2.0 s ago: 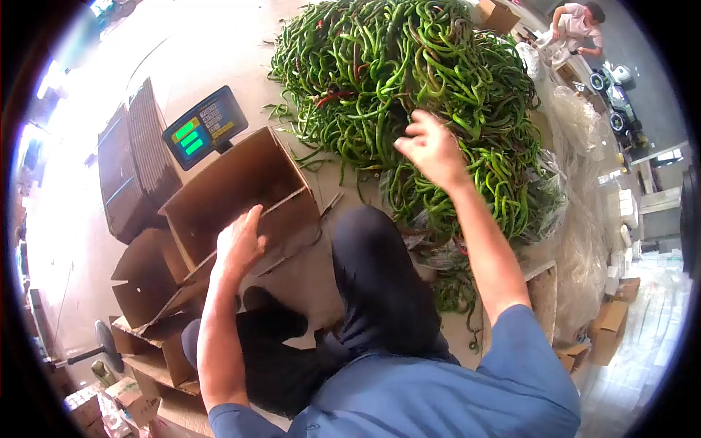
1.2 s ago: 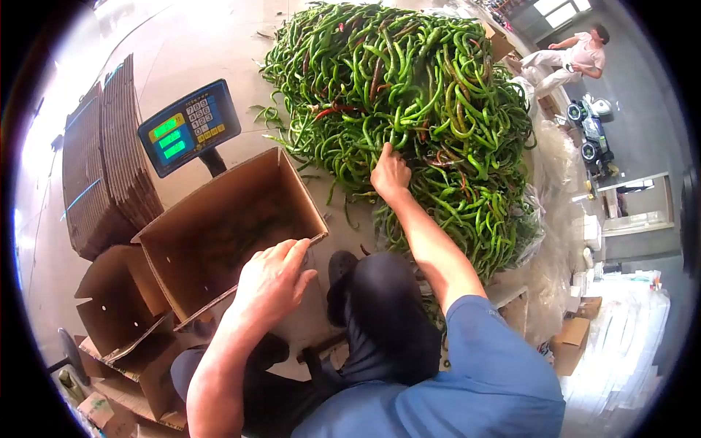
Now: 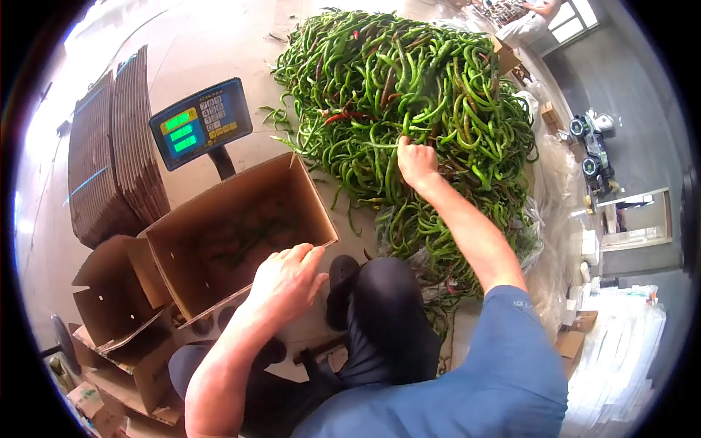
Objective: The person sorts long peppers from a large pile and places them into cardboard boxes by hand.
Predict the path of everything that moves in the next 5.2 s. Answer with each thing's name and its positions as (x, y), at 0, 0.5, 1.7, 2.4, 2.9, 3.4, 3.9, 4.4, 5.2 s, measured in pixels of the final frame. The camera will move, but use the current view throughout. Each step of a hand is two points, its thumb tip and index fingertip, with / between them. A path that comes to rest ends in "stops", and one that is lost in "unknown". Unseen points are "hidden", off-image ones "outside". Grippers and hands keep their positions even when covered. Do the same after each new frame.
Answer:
bunch of long green peppers: (392, 147) (390, 135) (403, 160) (444, 142) (450, 148) (414, 158) (410, 162) (379, 165) (221, 212)
left hand: (323, 279)/(320, 251) (319, 281)/(317, 256) (321, 282)/(318, 257) (322, 284)/(318, 259) (321, 283)/(315, 261) (322, 282)/(314, 262) (322, 285)/(314, 265) (321, 283)/(318, 255) (337, 309)/(329, 296)
right hand: (406, 152)/(407, 142) (402, 134)/(404, 125) (410, 159)/(418, 155) (435, 152)/(437, 148) (440, 152)/(443, 145) (427, 169)/(424, 154) (429, 168)/(420, 157) (388, 177)/(364, 166) (237, 210)/(229, 219)

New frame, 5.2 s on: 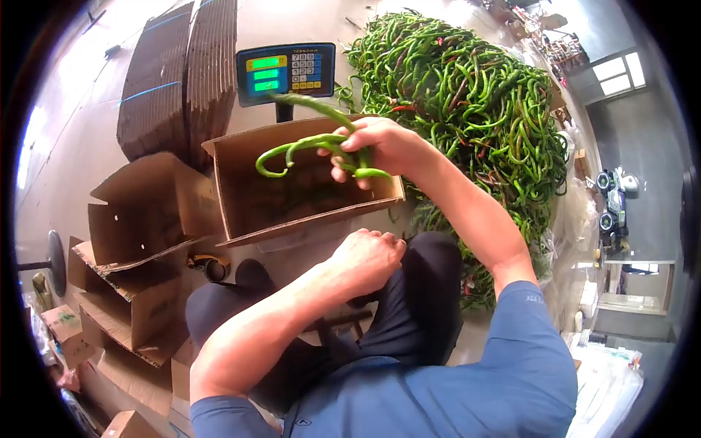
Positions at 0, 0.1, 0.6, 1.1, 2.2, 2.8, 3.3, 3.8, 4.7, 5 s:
bunch of long green peppers: (325, 143) (312, 159) hidden hidden hidden hidden hidden hidden hidden hidden
bunch of long green peppers: hidden hidden hidden hidden (439, 150) (445, 152) (447, 149) (428, 127) (436, 137) (447, 154)
right hand: (346, 145)/(328, 153) (330, 147)/(324, 144) (435, 164)/(461, 145) (443, 176)/(452, 169) (433, 157)/(454, 140) (437, 163)/(445, 155) (440, 157)/(446, 155) (426, 133)/(430, 133) (440, 145)/(448, 135) (445, 156)/(452, 157)

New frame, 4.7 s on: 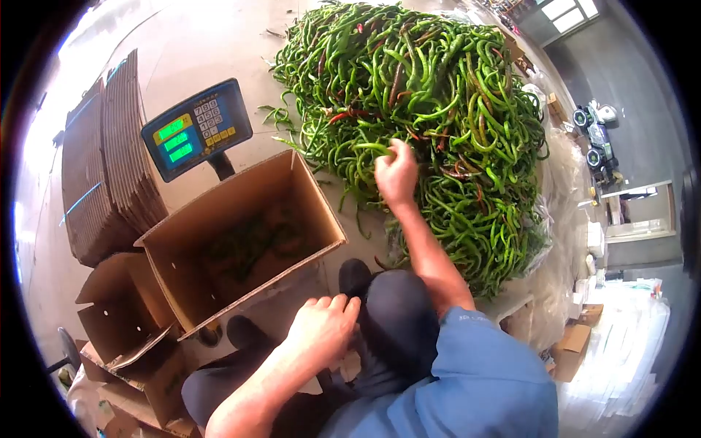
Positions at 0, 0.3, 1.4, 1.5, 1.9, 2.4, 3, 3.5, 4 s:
bunch of long green peppers: (379, 148) (400, 157) (431, 188) (438, 191) (452, 201) (451, 212) (460, 220) (498, 265) (317, 304)
long curved green pepper: hidden hidden hidden hidden hidden hidden hidden (548, 227) (370, 205)
left hand: (351, 329)/(352, 306) (348, 333)/(350, 316) (349, 334)/(350, 312) (347, 333)/(347, 311) (344, 333)/(346, 310) (339, 332)/(343, 311) (348, 322)/(349, 297) (342, 323)/(339, 301) (190, 276)/(185, 257)
right hand: (385, 155)/(393, 141) (400, 161)/(407, 158) (428, 191)/(429, 193) (437, 191)/(437, 191) (457, 186)/(454, 187) (468, 190)/(461, 190) (498, 200)/(488, 199) (550, 256)/(531, 237) (393, 265)/(335, 227)

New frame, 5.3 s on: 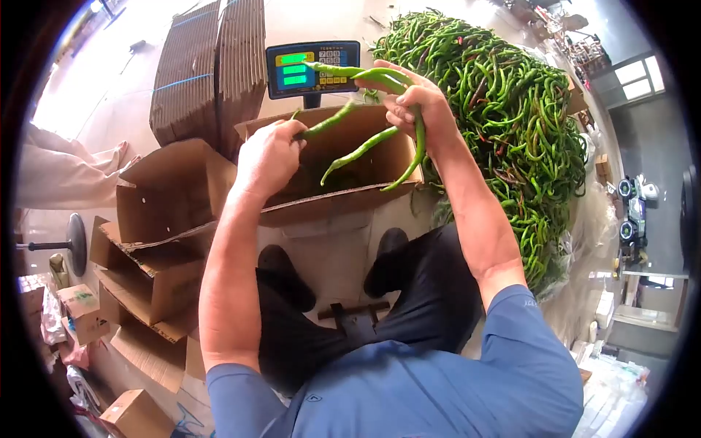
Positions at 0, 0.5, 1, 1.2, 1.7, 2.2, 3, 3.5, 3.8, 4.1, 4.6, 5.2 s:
bunch of long green peppers: (381, 123) (398, 118) (366, 135) (364, 133) (391, 111) hidden hidden hidden hidden hidden hidden hidden
long curved green pepper: (403, 85) (416, 89) (376, 106) (367, 107) (327, 112) (335, 108) (568, 244) (536, 363) hidden hidden hidden hidden
left hand: (301, 144)/(300, 133) (363, 144)/(362, 127) (364, 107)/(371, 111) (358, 103)/(358, 102) (314, 96)/(315, 98) (341, 108)/(337, 108) (380, 207)/(375, 179) (382, 208)/(380, 183) (377, 190)/(377, 171) (398, 196)/(404, 178) (415, 205)/(419, 192) (414, 216)/(418, 202)
right hand: (406, 100)/(379, 67) (414, 79)/(384, 73) (380, 73)/(350, 94) (364, 74)/(351, 96) (430, 55)/(424, 78) (361, 134)/(355, 128) (565, 262)/(567, 257) (529, 381)/(530, 379) (517, 320)/(533, 314) (512, 265)/(537, 250) (512, 245)/(517, 231) (527, 237)/(527, 228)

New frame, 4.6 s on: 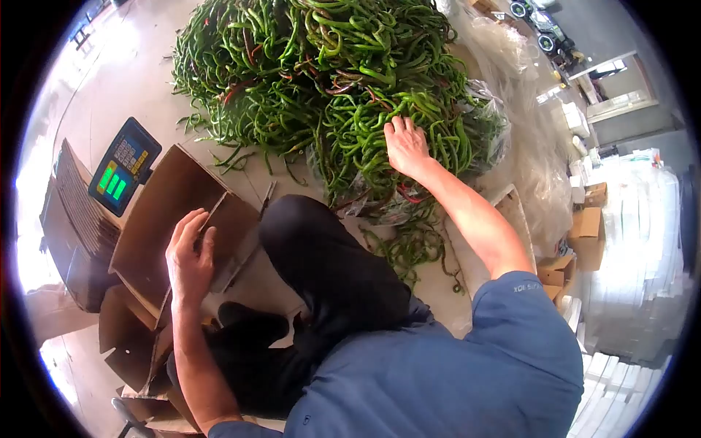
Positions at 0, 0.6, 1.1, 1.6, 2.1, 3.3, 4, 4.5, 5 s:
bunch of long green peppers: (386, 123) (380, 126) (382, 152) (400, 128) (397, 108) (416, 64) (123, 145) (119, 209) (118, 214)
left hand: (211, 229)/(205, 215) (217, 239)/(212, 224) (223, 244)/(220, 231) (229, 242)/(226, 228) (236, 240)/(232, 226) (231, 247)/(226, 231) (165, 242)/(189, 250) (128, 235)/(115, 200) (121, 221)/(120, 202)
right hand: (395, 146)/(390, 128) (401, 128)/(395, 119) (403, 146)/(391, 136) (409, 131)/(406, 122) (401, 108)/(397, 99) (411, 50)/(410, 45) (98, 127)/(89, 124) (104, 218)/(101, 216) (91, 216)/(94, 211)

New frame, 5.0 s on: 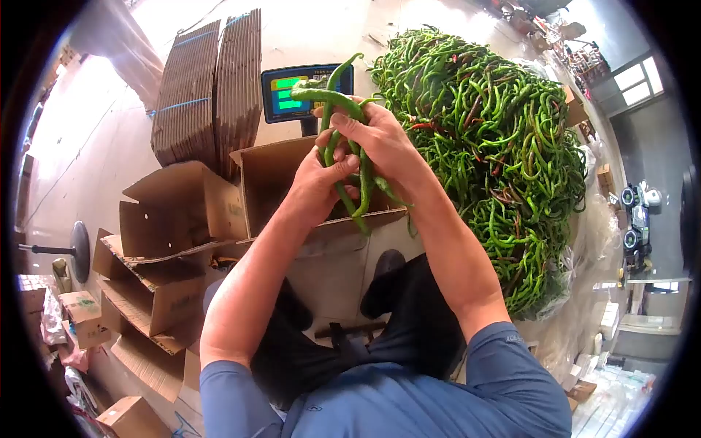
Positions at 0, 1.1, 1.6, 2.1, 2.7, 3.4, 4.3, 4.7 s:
bunch of long green peppers: (346, 145) (342, 169) (321, 162) (306, 155) (319, 176) hidden hidden hidden
left hand: (357, 156)/(351, 136) (357, 175)/(350, 147) (330, 171)/(335, 125) (312, 136)/(314, 129) (328, 149)/(334, 153) (319, 146)/(330, 152) (386, 194)/(381, 182) (389, 195)/(387, 184)
right hand: (334, 119)/(327, 114) (328, 127)/(342, 117) (399, 88)/(371, 89) (442, 96)/(435, 101) (424, 103)/(421, 103) (546, 186)/(547, 182) (523, 288)/(539, 282) (523, 283)/(537, 279)

